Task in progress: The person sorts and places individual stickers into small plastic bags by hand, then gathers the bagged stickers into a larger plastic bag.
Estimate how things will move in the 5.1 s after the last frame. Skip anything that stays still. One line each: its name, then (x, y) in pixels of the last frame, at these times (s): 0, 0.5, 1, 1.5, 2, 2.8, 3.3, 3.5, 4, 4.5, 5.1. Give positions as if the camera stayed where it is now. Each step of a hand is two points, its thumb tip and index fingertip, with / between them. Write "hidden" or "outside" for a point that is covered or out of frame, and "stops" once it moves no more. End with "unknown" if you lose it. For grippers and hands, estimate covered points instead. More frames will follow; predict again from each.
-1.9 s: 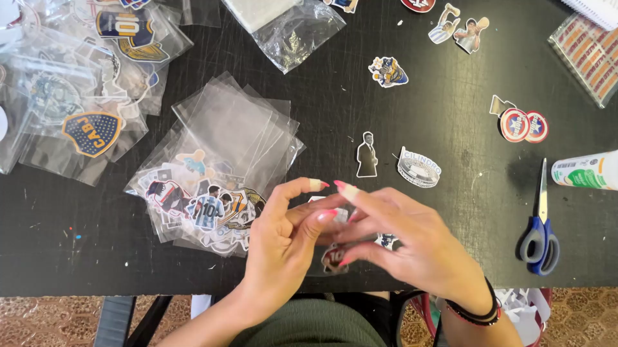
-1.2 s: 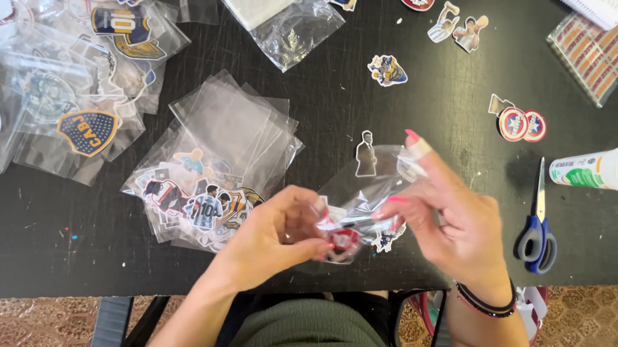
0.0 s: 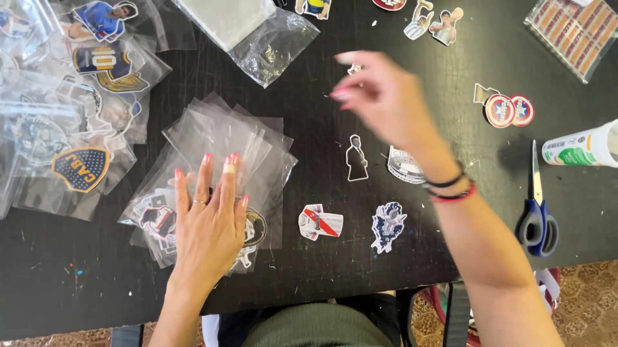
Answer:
round red star shield stickers: (508, 111) (508, 111) (508, 111) (508, 111) (508, 111) (508, 111) (508, 111) (508, 111) (508, 108) (491, 102) (416, 112)
small clear plastic bag: hidden hidden hidden hidden hidden hidden (365, 57) (357, 114) (292, 154) (300, 153) (287, 154)
pack of clear plastic bags: (249, 29) (249, 29) (249, 29) outside outside (204, 6) (212, 8) (212, 18) stops
left hand: (245, 199)/(234, 161) (301, 216)/(298, 188) (277, 55)/(265, 22) (261, 33)/(259, 6) (230, 57)/(232, 2) (231, 37)/(220, 4) (217, 67)/(228, 11) (344, 181)/(311, 78) (288, 155)/(296, 143) (289, 162)/(287, 151) (275, 154)/(292, 149)
right hand: (341, 95)/(338, 90) (408, 101)/(418, 79) (420, 97)/(424, 79) (270, 65)/(248, 38) (224, 30)/(215, 19) (234, 22)/(225, 29) (384, 15)/outside (372, 97)/(376, 38) (494, 111)/(567, 85) (495, 99)/(539, 63) (478, 93)/(556, 67)

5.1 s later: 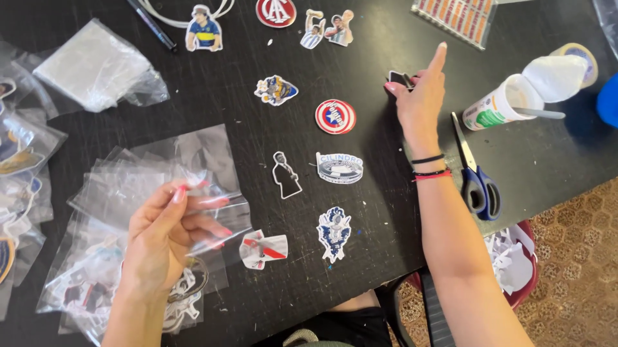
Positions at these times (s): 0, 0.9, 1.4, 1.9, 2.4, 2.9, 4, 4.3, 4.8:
black silhouette man sticker: (286, 175) (286, 175) (269, 183) (270, 188) (273, 191) (269, 184) (265, 207) (267, 205) (264, 213)
small clear plastic bag: (198, 193) (186, 197) (195, 215) (196, 212) (205, 207) (222, 206) (234, 250) (235, 248) (235, 254)
left hand: (183, 196)/(202, 186) (158, 193)/(182, 192) (163, 195)/(177, 195) (161, 193)/(176, 197) (172, 189)/(194, 189) (186, 197)/(199, 194) (205, 202)/(190, 193) (212, 207)/(191, 194) (203, 197)/(190, 207)
right hand: (389, 85)/(446, 46) (283, 185)/(279, 102) (269, 189)/(266, 138) (275, 206)/(260, 142) (273, 205)/(259, 139) (256, 196)/(263, 178) (256, 224)/(254, 186) (260, 221)/(259, 189) (256, 216)/(256, 183)

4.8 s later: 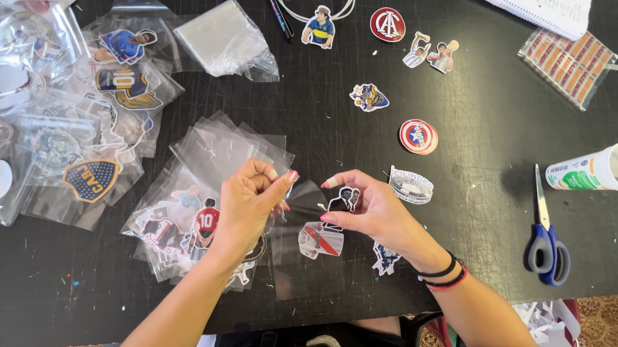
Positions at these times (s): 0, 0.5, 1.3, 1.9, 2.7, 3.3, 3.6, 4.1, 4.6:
black silhouette man sticker: (340, 207) (385, 168) hidden hidden (431, 136) (336, 155) stops
small clear plastic bag: (305, 236) (337, 178) (382, 184) (394, 175) (288, 180) (316, 244) (312, 243) (308, 245) (300, 245)
left hand: (295, 175)/(277, 181) (307, 221)/(303, 167) (315, 203)/(355, 191) (322, 219)/(397, 253) (249, 187)/(247, 182) (310, 209)/(311, 186) (309, 190)/(297, 166) (317, 199)/(297, 190) (309, 199)/(302, 178)
right hand: (334, 207)/(338, 177) (368, 172)/(377, 148) (395, 219)/(384, 185) (389, 223)/(391, 191) (430, 149)/(426, 121) (314, 207)/(316, 197) (317, 190)/(316, 177) (321, 184)/(316, 196) (310, 203)/(313, 176)

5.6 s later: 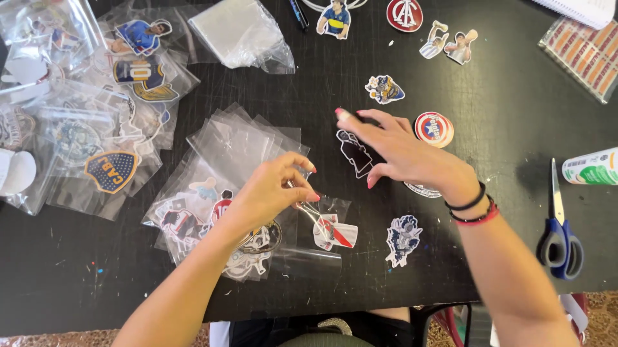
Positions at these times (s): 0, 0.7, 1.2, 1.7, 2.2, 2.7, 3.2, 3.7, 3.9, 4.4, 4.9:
black silhouette man sticker: (354, 152) (358, 160) (367, 150) (344, 172) (329, 183) (329, 184) (310, 203) (309, 200) (324, 170) (330, 178) (323, 190)
small clear plastic bag: (309, 236) (309, 236) (312, 238) (314, 241) (313, 241) (308, 241) (314, 234) (327, 200) (348, 170) (353, 178) (343, 189)
left hand: (314, 198)/(312, 170) (317, 196)/(314, 172) (320, 199)/(315, 172) (324, 206)/(320, 176) (326, 212)/(323, 178) (327, 198)/(319, 159) (320, 178)/(299, 153) (320, 180)/(307, 150) (328, 189)/(320, 174) (333, 194)/(326, 175) (333, 191)/(328, 177)
right hand: (364, 186)/(338, 115) (362, 188)/(343, 112) (358, 170)/(358, 117) (339, 171)/(342, 149) (322, 188)/(324, 165) (337, 171)/(331, 144) (323, 200)/(325, 152) (331, 183)/(349, 121) (357, 156)/(379, 101) (350, 172)/(379, 111) (342, 185)/(353, 128)

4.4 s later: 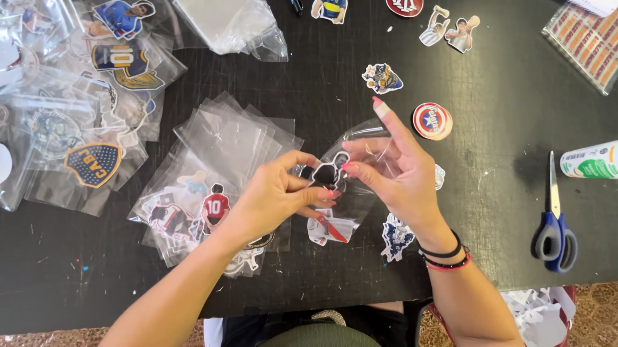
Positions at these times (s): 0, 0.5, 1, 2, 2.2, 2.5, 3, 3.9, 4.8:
black silhouette man sticker: (326, 173) (318, 186) (306, 204) (302, 209) (256, 240) (261, 303) (208, 251) hidden (231, 203)
small clear plastic bag: (350, 173) (340, 186) (323, 212) (336, 179) (314, 200) (273, 246) (228, 209) (246, 170) (246, 170)
pack of clear plastic bags: (232, 24) (232, 24) (232, 24) (232, 24) (232, 24) (232, 24) (232, 24) (232, 24) (232, 6)
left hand: (329, 190)/(322, 170) (330, 187)/(324, 172) (321, 169)/(318, 161) (319, 183)/(303, 156) (276, 181)/(293, 160) (227, 97)/(260, 103) (220, 213)/(198, 185) (266, 235)/(245, 190) (241, 28)/(237, 45)
right hand: (347, 168)/(378, 104) (339, 181)/(351, 121) (331, 199)/(334, 131) (363, 153)/(385, 108) (355, 185)/(359, 144) (274, 195)/(261, 161) (235, 128)/(246, 86) (255, 136)/(251, 115) (276, 67)/(255, 33)

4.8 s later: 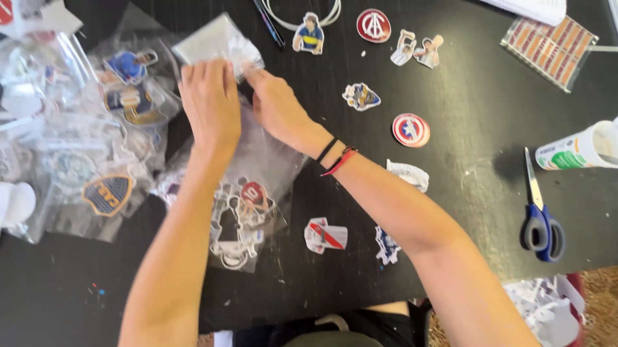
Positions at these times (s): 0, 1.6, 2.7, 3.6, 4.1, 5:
small clear plastic bag: hidden hidden (313, 168) (350, 151) (348, 141) (342, 156)
pack of clear plastic bags: (218, 48) (233, 48) (240, 63) stops
left hand: (227, 65)/(225, 79) (222, 66)/(215, 41) (306, 163)/(322, 159) (296, 160)/(285, 160) (284, 151)/(276, 148) (286, 152)/(273, 154)

